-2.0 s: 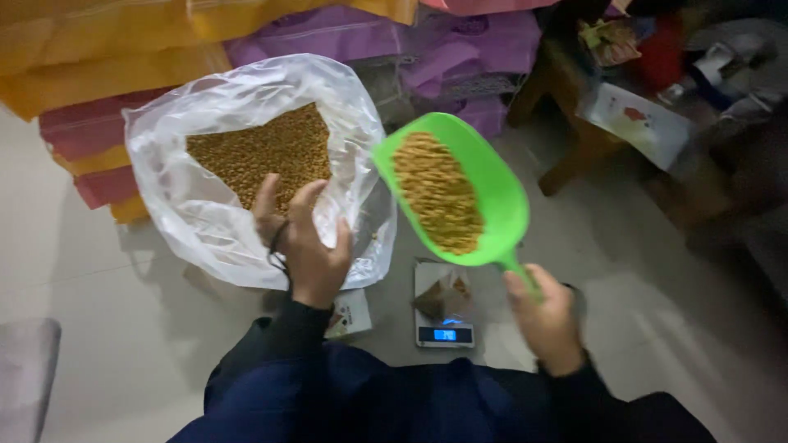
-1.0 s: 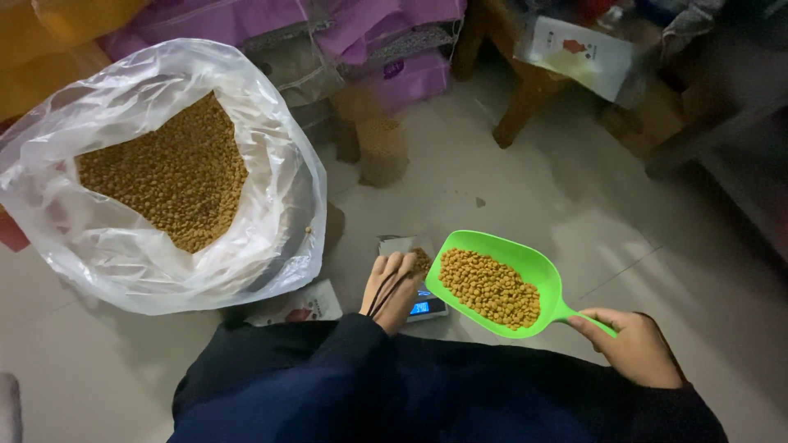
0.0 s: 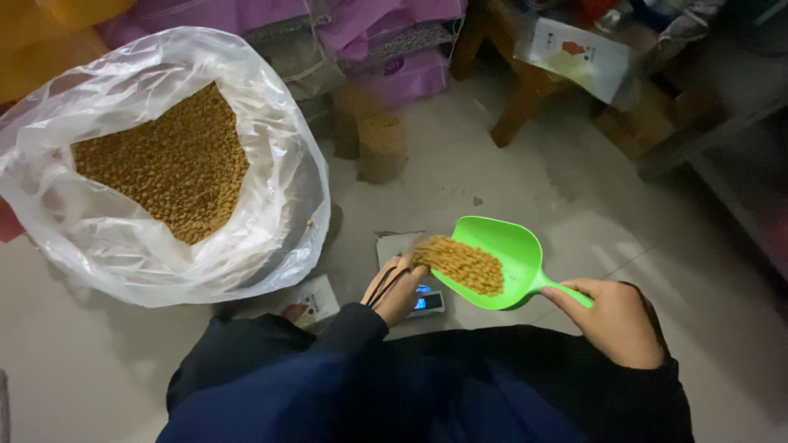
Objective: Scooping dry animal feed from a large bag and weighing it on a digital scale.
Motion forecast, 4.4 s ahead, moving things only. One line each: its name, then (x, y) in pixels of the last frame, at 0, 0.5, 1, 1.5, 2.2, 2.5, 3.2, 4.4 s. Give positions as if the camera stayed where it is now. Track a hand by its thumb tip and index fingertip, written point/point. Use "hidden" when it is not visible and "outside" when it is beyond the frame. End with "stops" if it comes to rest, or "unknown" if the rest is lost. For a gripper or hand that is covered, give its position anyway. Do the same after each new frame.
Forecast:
green plastic scoop: (495, 263) (510, 261) (519, 252) (443, 192) (237, 208) (223, 198) (255, 176) (543, 261)
left hand: (419, 294)/(422, 272) (416, 292)/(428, 268) (419, 294)/(430, 262) (250, 233)/(240, 209) (90, 248)/(88, 230) (103, 244)/(112, 227) (126, 233)/(122, 218) (424, 299)/(432, 283)
right hand: (545, 291)/(556, 288) (560, 293)/(575, 291) (582, 295)/(592, 290) (524, 266)/(537, 240) (262, 207)/(292, 208) (240, 216)/(269, 218) (321, 234)/(322, 243) (632, 309)/(627, 314)

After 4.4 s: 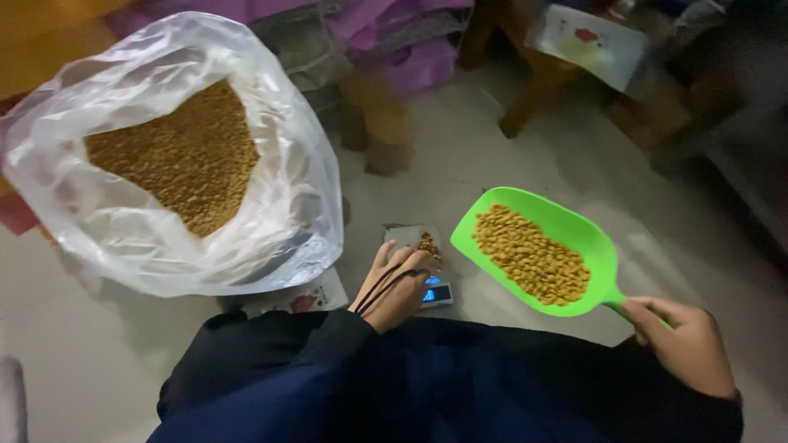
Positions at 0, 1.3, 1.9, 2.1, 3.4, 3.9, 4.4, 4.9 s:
green plastic scoop: (544, 255) (526, 267) (523, 256) (527, 255) (490, 175) (467, 152) (428, 111) (441, 94)
left hand: (422, 293)/(430, 276) (432, 293)/(424, 267) (431, 302)/(426, 276) (429, 299)/(426, 274) (318, 258)/(304, 222) (346, 257)/(299, 220) (354, 269)/(307, 225) (343, 257)/(272, 204)
right hand: (634, 303)/(630, 308) (586, 300)/(590, 298) (575, 288)/(587, 283) (578, 290)/(591, 283) (581, 244)/(579, 242) (564, 224)/(562, 221) (521, 205)/(521, 204) (534, 196)/(531, 220)

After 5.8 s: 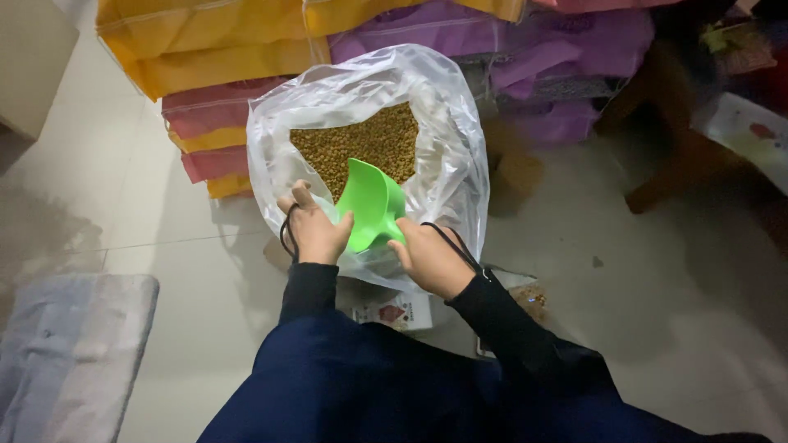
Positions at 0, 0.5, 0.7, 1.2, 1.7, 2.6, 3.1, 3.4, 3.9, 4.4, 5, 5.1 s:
green plastic scoop: (372, 209) (357, 197) (352, 193) (343, 177) (363, 165) (374, 168) (390, 190) (398, 201) (549, 254) (651, 341) (633, 355) (630, 356)
left hand: (348, 211)/(305, 185) (313, 210)/(300, 185) (304, 221)/(294, 192) (310, 224)/(315, 215) (308, 218)/(308, 210) (313, 212)/(299, 178) (316, 211)/(303, 181) (318, 210)/(308, 183) (420, 212)/(399, 167) (518, 328)/(518, 316) (543, 318)/(544, 296) (542, 313)/(542, 299)
right hand: (391, 243)/(401, 233) (373, 220)/(382, 222) (364, 216)/(379, 219) (343, 207)/(356, 210) (391, 206)/(403, 205) (402, 222)/(412, 220) (419, 260)/(426, 262) (429, 272)/(437, 273) (595, 358)/(590, 372) (701, 430)/(714, 432) (687, 431)/(702, 436) (686, 430)/(702, 435)

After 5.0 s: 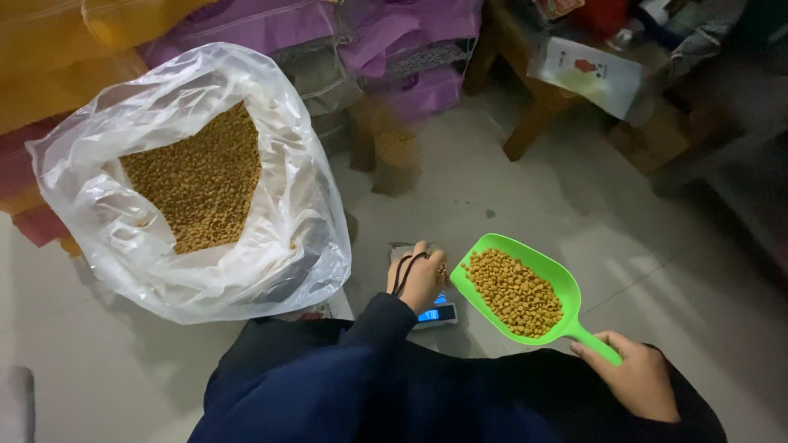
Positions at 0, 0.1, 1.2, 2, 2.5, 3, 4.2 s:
green plastic scoop: (522, 293) (520, 295) (514, 293) (521, 285) (515, 273) (517, 279) (266, 220)
left hand: (440, 286)/(437, 265) (439, 281)/(437, 268) (416, 287)/(413, 278) (418, 287)/(416, 284) (417, 287)/(416, 286) (421, 296)/(419, 293) (147, 285)/(65, 279)
right hand: (573, 345)/(588, 343) (573, 344)/(587, 343) (568, 334)/(580, 328) (571, 329)/(589, 327) (556, 306)/(573, 303) (562, 321)/(583, 317) (335, 248)/(334, 211)

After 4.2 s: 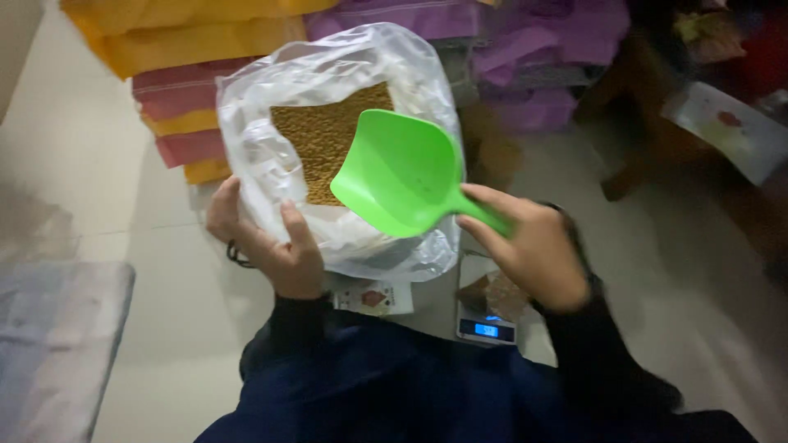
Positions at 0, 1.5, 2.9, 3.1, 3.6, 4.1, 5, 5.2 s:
green plastic scoop: (404, 176) (377, 181) (630, 328) (620, 325) (619, 323) (627, 317) stops
left hand: (288, 207)/(236, 181) (294, 186)/(269, 164) (495, 318)/(504, 305) (496, 315)/(502, 302) stops
right hand: (462, 219)/(468, 185) (419, 249)/(426, 251) (689, 399)/(703, 397) (676, 394)/(692, 389) (673, 391)/(694, 384) (677, 394)/(711, 393) (670, 392)/(697, 389) (674, 391)/(701, 389)

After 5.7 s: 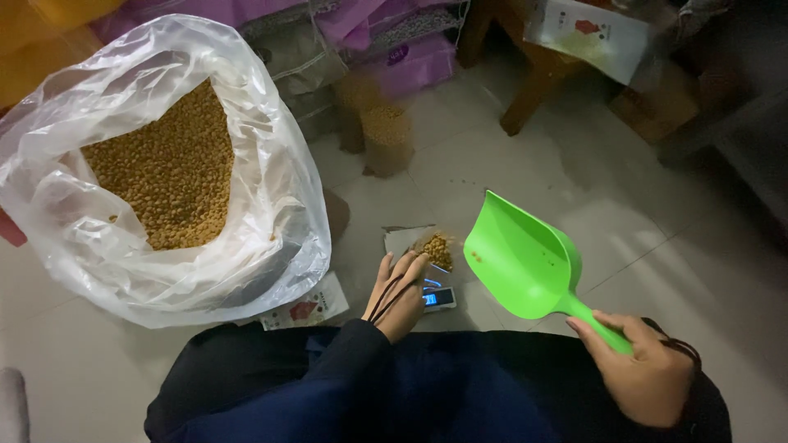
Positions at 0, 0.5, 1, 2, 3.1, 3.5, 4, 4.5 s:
green plastic scoop: (527, 258) (531, 257) (549, 220) (214, 210) (206, 173) (269, 172) (544, 220) (548, 262)
left hand: (419, 296)/(422, 272) (417, 297)/(428, 269) (249, 229)/(220, 192) (39, 249)/(27, 226) (49, 241)/(35, 219) (71, 232)/(55, 207) (371, 246)/(369, 219) (428, 304)/(433, 277)
right hand: (576, 322)/(601, 314) (585, 323)/(607, 313) (623, 301)/(622, 298) (244, 211)/(249, 191) (281, 243)/(295, 235) (353, 252)/(359, 250) (637, 286)/(624, 301) (621, 318)/(632, 310)

